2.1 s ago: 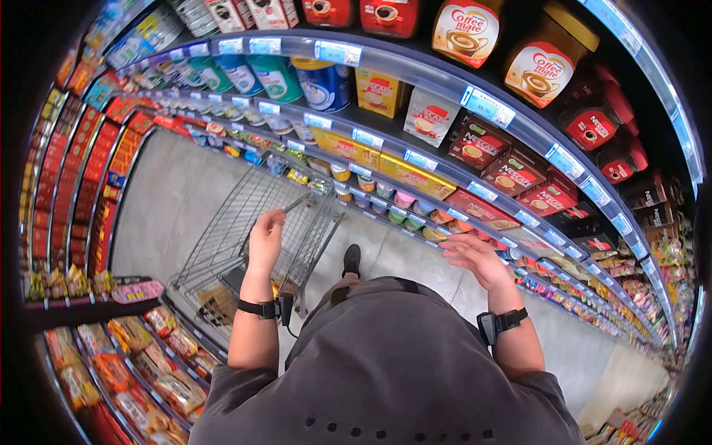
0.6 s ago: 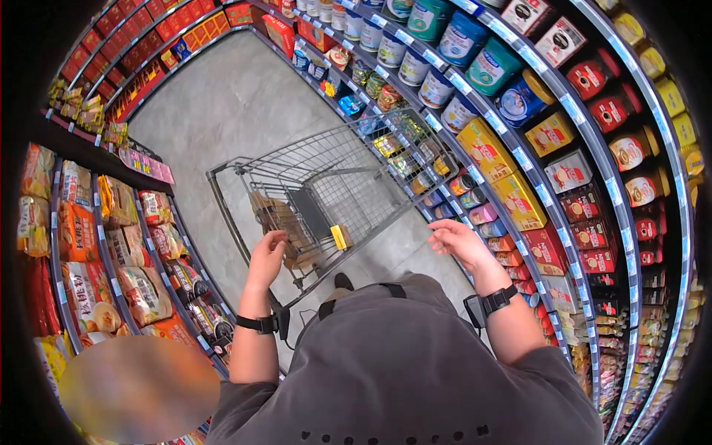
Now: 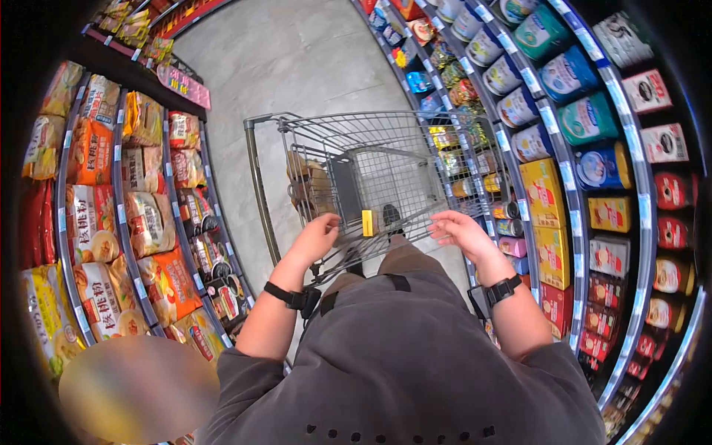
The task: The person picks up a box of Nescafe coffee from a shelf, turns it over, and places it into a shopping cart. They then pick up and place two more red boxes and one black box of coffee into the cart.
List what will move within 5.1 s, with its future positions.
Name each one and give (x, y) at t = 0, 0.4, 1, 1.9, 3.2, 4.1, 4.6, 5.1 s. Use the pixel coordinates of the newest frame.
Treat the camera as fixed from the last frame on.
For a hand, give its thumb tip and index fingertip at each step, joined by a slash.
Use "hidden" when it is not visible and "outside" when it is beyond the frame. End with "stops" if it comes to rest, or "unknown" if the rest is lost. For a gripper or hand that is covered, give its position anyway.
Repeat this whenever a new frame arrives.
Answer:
yellow Nescafe coffee box: (367, 222) (367, 222) (378, 213) (376, 199) (488, 278) (574, 349) (582, 348) (581, 340)
left hand: (335, 229)/(337, 219) (367, 226)/(366, 223) (387, 227)/(387, 220) (365, 206)/(363, 196) (484, 294)/(493, 238) (569, 353)/(576, 331) (580, 354)/(584, 335) (577, 341)/(581, 320)
right hand: (441, 223)/(432, 219) (385, 216)/(383, 218) (383, 214)/(373, 209) (393, 176)/(389, 182) (502, 315)/(501, 274) (574, 360)/(574, 346) (574, 364)/(572, 350) (576, 356)/(573, 344)

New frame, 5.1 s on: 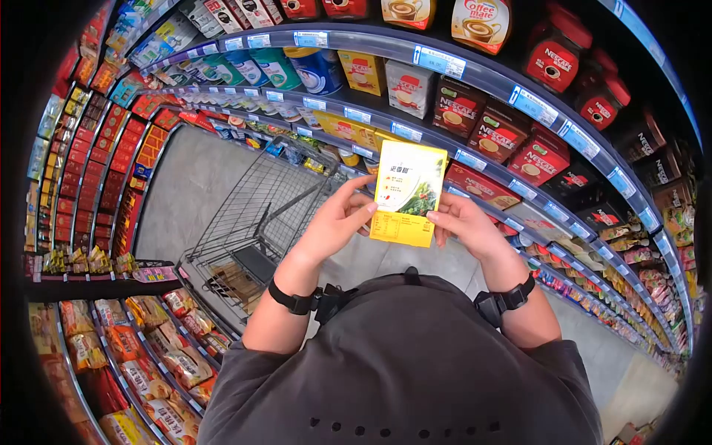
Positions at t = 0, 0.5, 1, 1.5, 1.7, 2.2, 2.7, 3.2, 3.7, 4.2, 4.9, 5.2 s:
yellow Nescafe coffee box: (408, 194) (425, 194) (468, 199) (449, 186) (433, 180) (384, 144) (332, 113) (321, 105) (312, 121) (324, 117) (342, 80) (345, 76)
left hand: (375, 206)/(375, 181) (390, 205)/(392, 183) (431, 203)/(437, 181) (412, 198)/(416, 171) (397, 195)/(400, 167) (353, 162)/(356, 134) (313, 144)/(308, 103) (324, 146)/(305, 97) (289, 116)/(316, 125) (309, 125)/(315, 110) (324, 88)/(323, 70) (330, 87)/(330, 73)
right hand: (428, 214)/(419, 207) (448, 218)/(435, 209) (482, 227)/(472, 216) (466, 213)/(454, 202) (451, 204)/(439, 194) (401, 163)/(396, 162) (347, 128)/(349, 126) (317, 121)/(320, 119) (322, 121)/(328, 121) (336, 114)/(339, 115) (341, 96)/(353, 87) (342, 95)/(363, 78)

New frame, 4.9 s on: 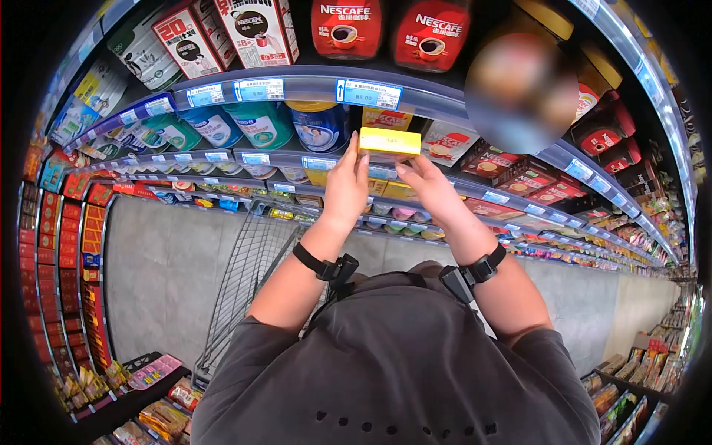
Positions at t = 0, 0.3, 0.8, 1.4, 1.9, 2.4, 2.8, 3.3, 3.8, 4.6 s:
yellow Nescafe coffee box: (389, 145) (385, 136) (385, 130) stops
left hand: (368, 157)/(357, 130) (366, 151)/(356, 129) (373, 152)/(357, 126) (284, 308)/(277, 296) (348, 409)/(336, 405) (327, 407)/(316, 403) (281, 411)/(273, 406) (254, 408)/(248, 403) (272, 405)/(269, 398) (273, 395)/(274, 395)
right hand: (397, 169)/(397, 150) (398, 167)/(405, 137) (400, 165)/(403, 138) (452, 223)/(440, 220) (420, 269)/(411, 270) (459, 261)/(451, 262) (433, 305)/(424, 303) (403, 343)/(395, 339) (390, 345)/(384, 342) (433, 361)/(429, 358)

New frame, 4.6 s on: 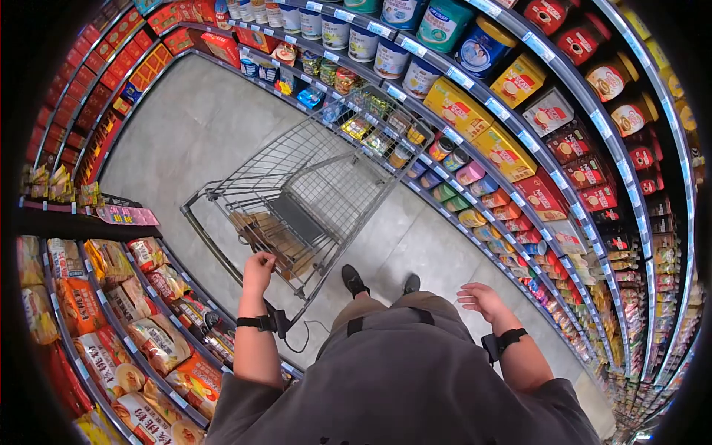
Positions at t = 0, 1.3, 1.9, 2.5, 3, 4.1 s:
left hand: (273, 258)/(273, 260) (317, 281)/(320, 277) (335, 307)/(336, 304) (340, 319)/(342, 317) (362, 333)/(361, 330) (378, 351)/(378, 347)
right hand: (468, 289)/(462, 288) (508, 383)/(504, 378) (502, 381)/(499, 376) (502, 382)/(498, 377) (501, 380)/(496, 375) (514, 389)/(510, 386)

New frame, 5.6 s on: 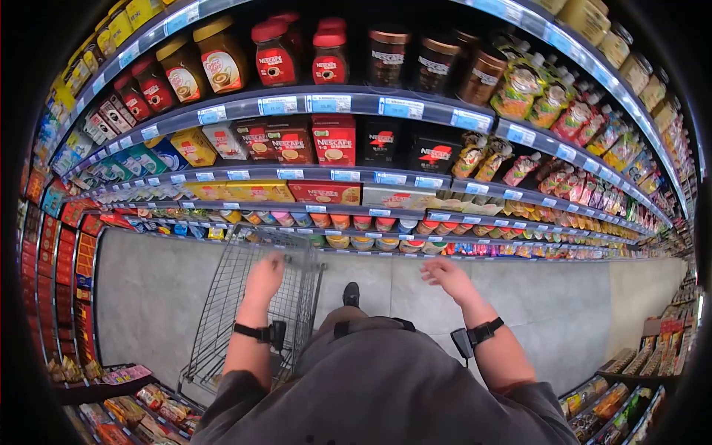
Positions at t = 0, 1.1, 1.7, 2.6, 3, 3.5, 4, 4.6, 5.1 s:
red Nescafe coffee box: (335, 142) (340, 148) (361, 181) (317, 360) (277, 406) (263, 386) (275, 351) (291, 345) (284, 348)
left hand: (280, 262)/(280, 255) (329, 153)/(326, 130) (374, 184)/(357, 160) (293, 385)/(273, 373) (253, 431)/(246, 423) (241, 403)/(235, 398) (261, 355)/(258, 352) (283, 344)/(280, 345) (273, 353)/(273, 357)
right hand: (430, 268)/(423, 266) (365, 160)/(358, 134) (387, 186)/(375, 166) (324, 334)/(314, 330) (261, 383)/(264, 381) (251, 361)/(254, 363) (269, 341)/(271, 342) (290, 351)/(295, 353) (282, 342)/(285, 344)

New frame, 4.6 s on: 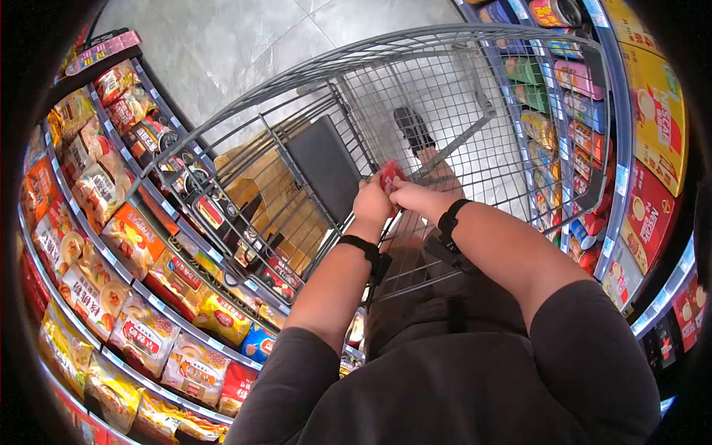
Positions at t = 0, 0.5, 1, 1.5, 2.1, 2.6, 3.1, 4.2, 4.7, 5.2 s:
red Nescafe coffee box: (388, 180) (384, 190) (384, 203) (384, 203) hidden hidden hidden hidden hidden hidden
red Nescafe coffee box: (690, 314) (690, 314) (690, 314) (690, 314) (690, 314) (690, 314) (690, 314) hidden (681, 325) (673, 341)
left hand: (389, 184)/(378, 172) (371, 198)/(361, 193) (311, 301)/(303, 283) (351, 324)/(347, 305) (502, 348)/(509, 329) (622, 385)/(634, 380) unknown
right hand: (386, 200)/(384, 197) (398, 193)/(394, 190) (506, 247)/(494, 228) unknown

